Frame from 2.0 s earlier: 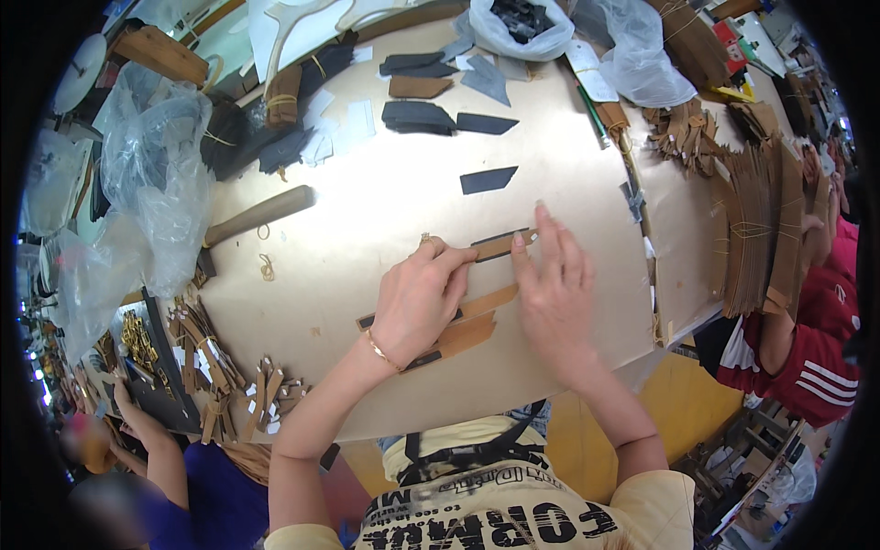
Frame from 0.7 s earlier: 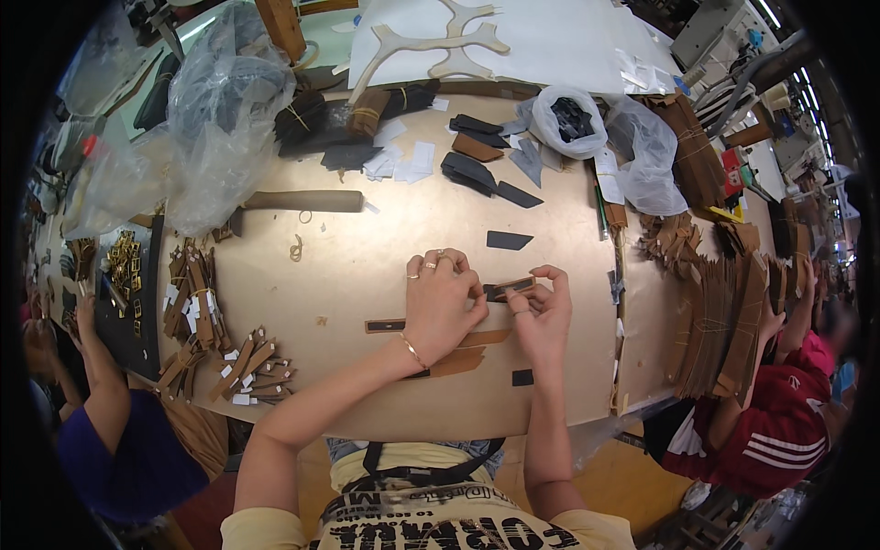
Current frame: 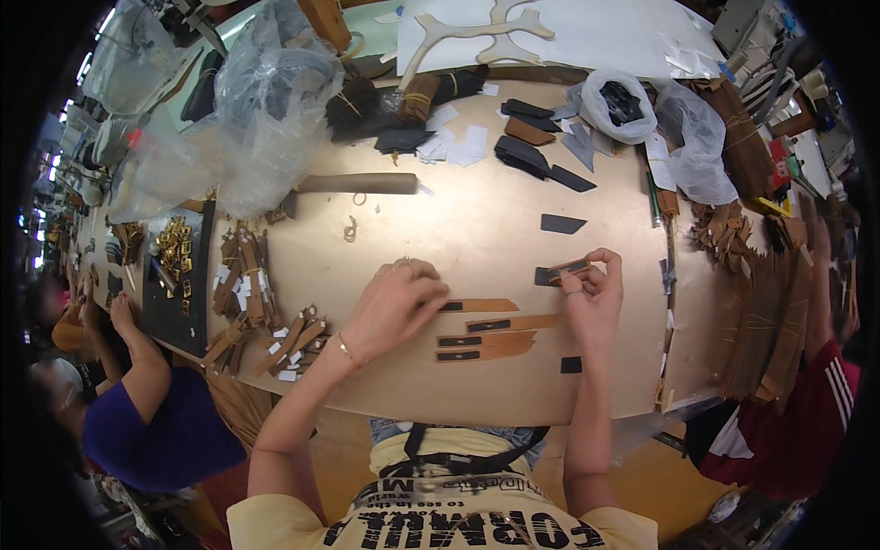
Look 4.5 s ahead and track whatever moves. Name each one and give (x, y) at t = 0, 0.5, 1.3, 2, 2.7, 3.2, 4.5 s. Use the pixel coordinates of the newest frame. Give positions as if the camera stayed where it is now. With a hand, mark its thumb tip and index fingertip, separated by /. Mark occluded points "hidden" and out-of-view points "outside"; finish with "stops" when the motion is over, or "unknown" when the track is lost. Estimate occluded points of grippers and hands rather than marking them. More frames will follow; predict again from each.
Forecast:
brown leather strap: (568, 269) (566, 268) (563, 266) (542, 274) (566, 267) (397, 316) (304, 331)
small white paper label: hidden (477, 137) (530, 278) hidden hidden (379, 304) hidden
left hand: (440, 296)/(443, 289) (482, 152)/(469, 144) (512, 276)/(527, 268) (505, 257)/(543, 252) (551, 269)/(548, 248) (393, 323)/(392, 302) (432, 314)/(436, 302)
right hand: (567, 274)/(587, 256) (565, 272)/(584, 253) (562, 270)/(581, 252) (534, 308)/(549, 256) (584, 266)/(587, 253) (519, 297)/(528, 279) (554, 300)/(566, 277)

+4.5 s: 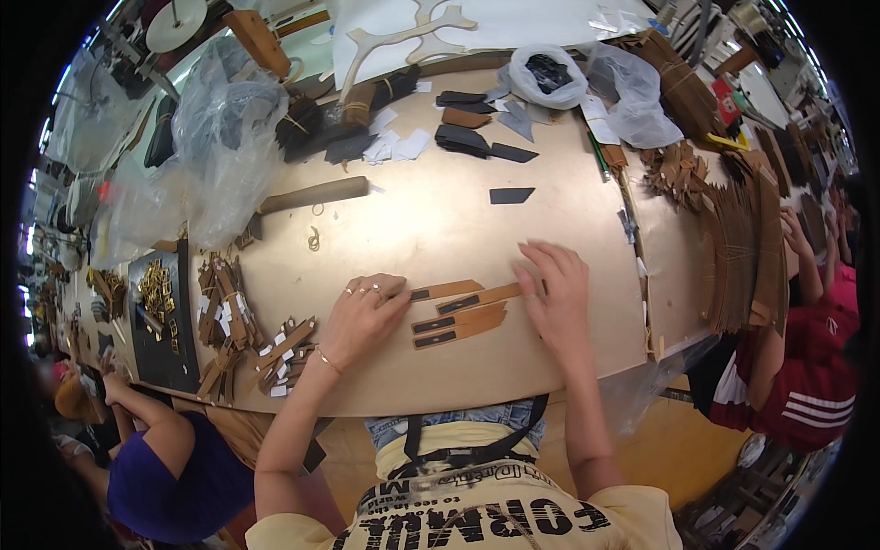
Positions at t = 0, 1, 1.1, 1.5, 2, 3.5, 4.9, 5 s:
brown leather strap: (437, 291) (479, 281) (481, 269) (478, 247) (477, 246) (489, 246) (478, 236) (488, 233)
black angled patch: (512, 195) (512, 195) (512, 195) (512, 195) (512, 195) (512, 195) (497, 223) (481, 235)
left hand: (405, 307)/(406, 294) (455, 283)/(458, 281) (458, 269)/(458, 265) (454, 254)/(450, 249) (450, 256)/(447, 249) (454, 264)/(474, 246) (464, 249)/(465, 220) (467, 251)/(469, 225)
right hand: (518, 270)/(526, 246) (504, 279)/(498, 269) (504, 266)/(503, 256) (499, 248)/(508, 230) (494, 253)/(516, 230) (521, 240)/(545, 222) (476, 261)/(480, 233) (491, 242)/(495, 231)

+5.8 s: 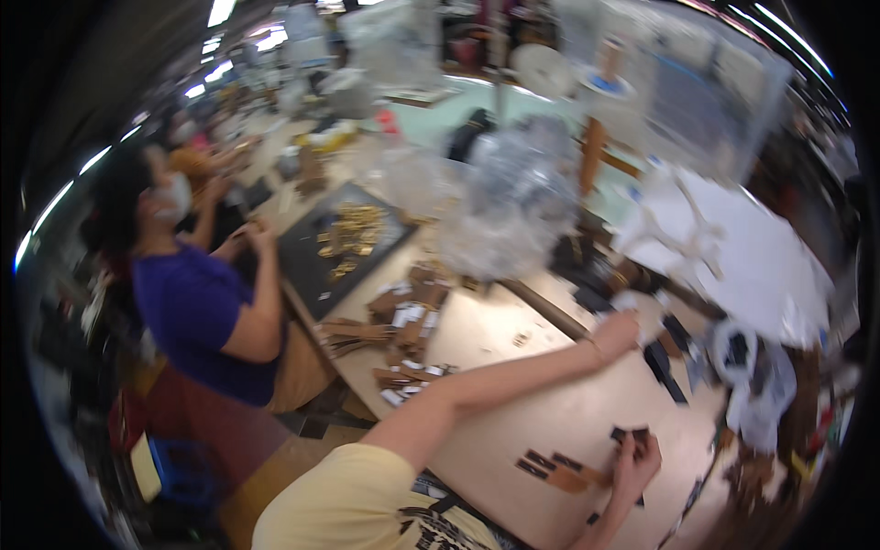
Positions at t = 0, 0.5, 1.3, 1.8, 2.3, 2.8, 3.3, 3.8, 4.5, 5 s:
brown leather strap: (630, 434) (634, 430) (626, 426) (609, 431) (616, 434) (606, 440) (435, 377) stops
brown leather strap: (577, 467) (577, 467) (577, 467) (577, 467) (577, 467) (577, 467) (577, 467) (577, 467) (589, 458) (590, 448)
small white paper label: hidden hidden (604, 433) (609, 421) (610, 429) (514, 405) (412, 368) stops
left hand: (631, 347)/(625, 336) (625, 337)/(627, 334) (582, 430)/(601, 430) (573, 415)/(604, 411) (597, 431)/(603, 419) (583, 434)/(584, 423) (413, 386)/(411, 364) (488, 382)/(486, 369) (563, 449)/(562, 446) (568, 431)/(564, 427)
right hand: (629, 435)/(631, 434) (633, 432)/(632, 434) (619, 432)/(620, 432) (592, 454)/(608, 431) (623, 444)/(636, 436) (610, 450)/(623, 441) (594, 456)/(608, 440) (623, 476)/(634, 466) (621, 493)/(633, 484) (624, 505)/(641, 501)

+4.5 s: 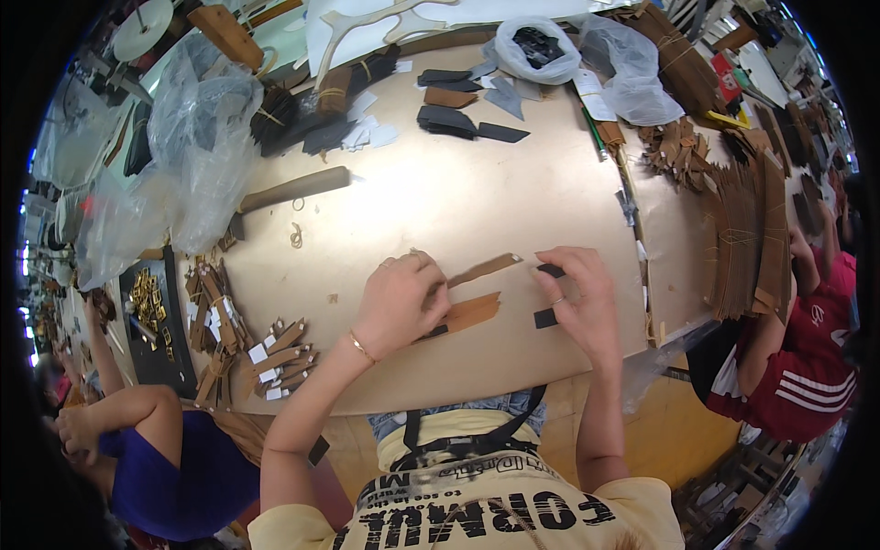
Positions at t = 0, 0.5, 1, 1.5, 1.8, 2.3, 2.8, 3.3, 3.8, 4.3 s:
brown leather strap: (472, 274) (462, 263) (407, 259) (463, 277) (461, 310) (467, 259) (466, 252) stops
black angled patch: (551, 269) (557, 269) (478, 234) (475, 236) (478, 248) stops
left hand: (440, 288)/(437, 285) (428, 266)/(422, 266) (388, 277)/(388, 266) (450, 293)/(449, 286) (456, 324)/(461, 314) (444, 272)/(443, 271) (444, 273)/(440, 273) (436, 274)/(435, 273) (436, 275)/(434, 273) (441, 288)/(451, 262)
right hand: (545, 275)/(548, 255) (566, 277)/(579, 259) (480, 243)/(495, 217) (495, 263)/(491, 232) (492, 252)/(494, 234) (489, 260)/(491, 241) (483, 253)/(488, 228) stops

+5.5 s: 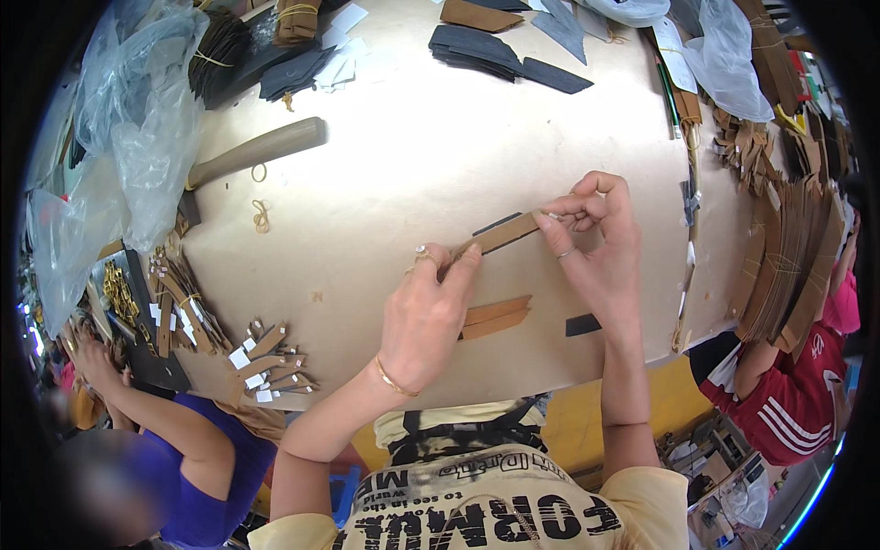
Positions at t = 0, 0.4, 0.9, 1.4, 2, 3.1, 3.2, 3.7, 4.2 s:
small white paper label: hidden hidden hidden hidden hidden hidden hidden (388, 61) (407, 166)
left hand: (455, 283)/(471, 247) (458, 281)/(472, 247) (456, 272)/(471, 248) (467, 261)/(461, 208) (486, 245)/(487, 232) (459, 264)/(469, 232) (458, 255)/(464, 226) (384, 83)/(375, 77) (398, 175)/(397, 163)
right hand: (542, 217)/(569, 193) (542, 217)/(569, 193) (545, 247)/(531, 215) (500, 269)/(494, 230) (515, 219)/(512, 201) (512, 216)/(508, 198) (513, 216)/(508, 199) (512, 221)/(508, 202) (506, 218)/(503, 201)

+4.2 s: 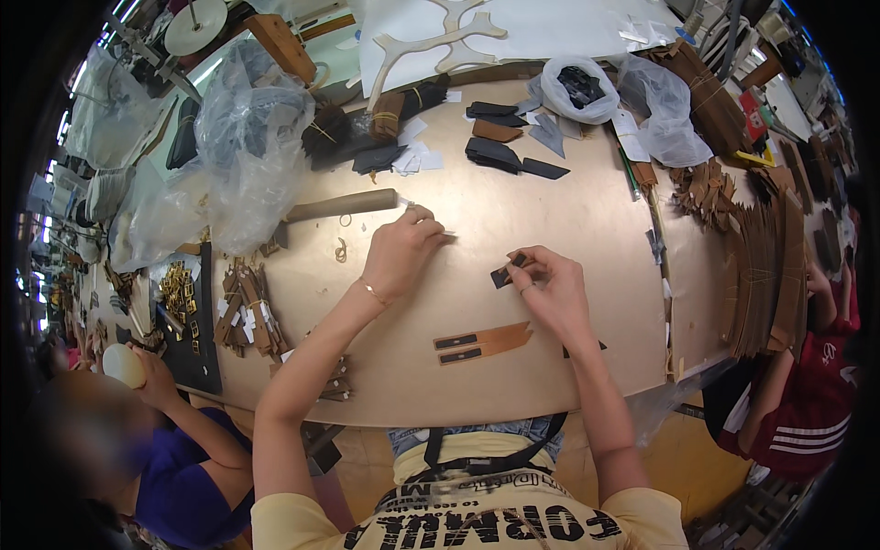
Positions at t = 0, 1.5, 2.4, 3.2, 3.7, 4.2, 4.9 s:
brown leather strap: (510, 268) (503, 278) (490, 288) (308, 351) stops
brown leather strap: (481, 335) (481, 335) (481, 335) (486, 334) (467, 299) (467, 300) (426, 269)
black angled patch: (583, 349) (583, 349) (583, 349) (583, 349) (585, 344) (565, 327) (548, 305)
small white paper label: (447, 235) (492, 274) hidden (290, 358) stops
left hand: (441, 239)/(440, 231) (453, 295)/(461, 280) (491, 295)/(487, 280) (448, 353)/(448, 337) (445, 317)/(444, 304) (443, 315)/(445, 302) (407, 295)/(409, 287)
right hand: (514, 268)/(513, 258) (507, 316)/(500, 289) (516, 292)/(518, 275) (537, 339)/(543, 318) (543, 373)/(549, 346) (572, 331)/(580, 327) (554, 305)/(557, 291)

